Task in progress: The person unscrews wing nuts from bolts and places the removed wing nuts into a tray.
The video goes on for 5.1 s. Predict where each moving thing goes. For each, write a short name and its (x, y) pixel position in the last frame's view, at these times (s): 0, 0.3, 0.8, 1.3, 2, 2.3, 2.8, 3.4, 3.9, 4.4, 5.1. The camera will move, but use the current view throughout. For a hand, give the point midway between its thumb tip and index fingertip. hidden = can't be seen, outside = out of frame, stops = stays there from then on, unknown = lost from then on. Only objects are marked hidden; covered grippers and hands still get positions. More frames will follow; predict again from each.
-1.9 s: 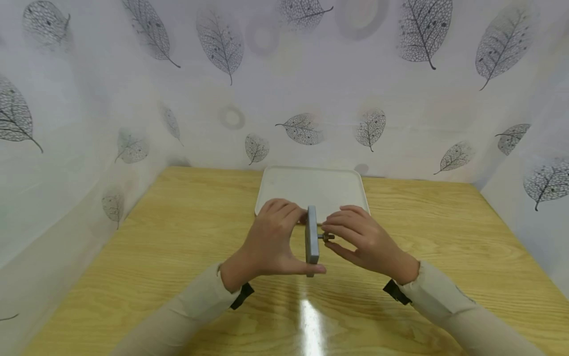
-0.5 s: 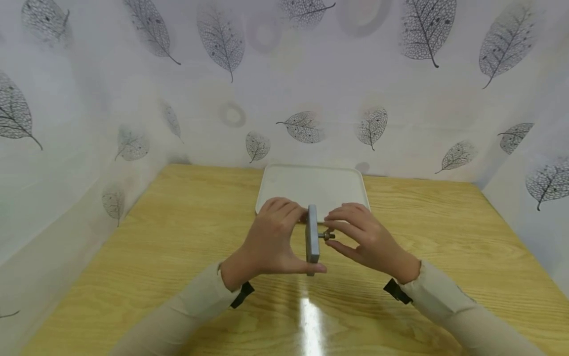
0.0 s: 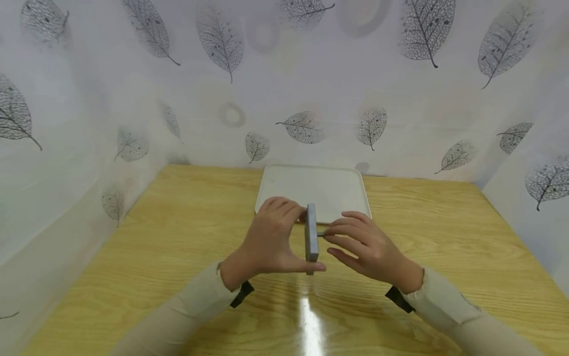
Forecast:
right hand: (327, 246) (327, 238) (326, 236) (327, 241) (324, 232) (326, 234) (326, 230) (328, 238) stops

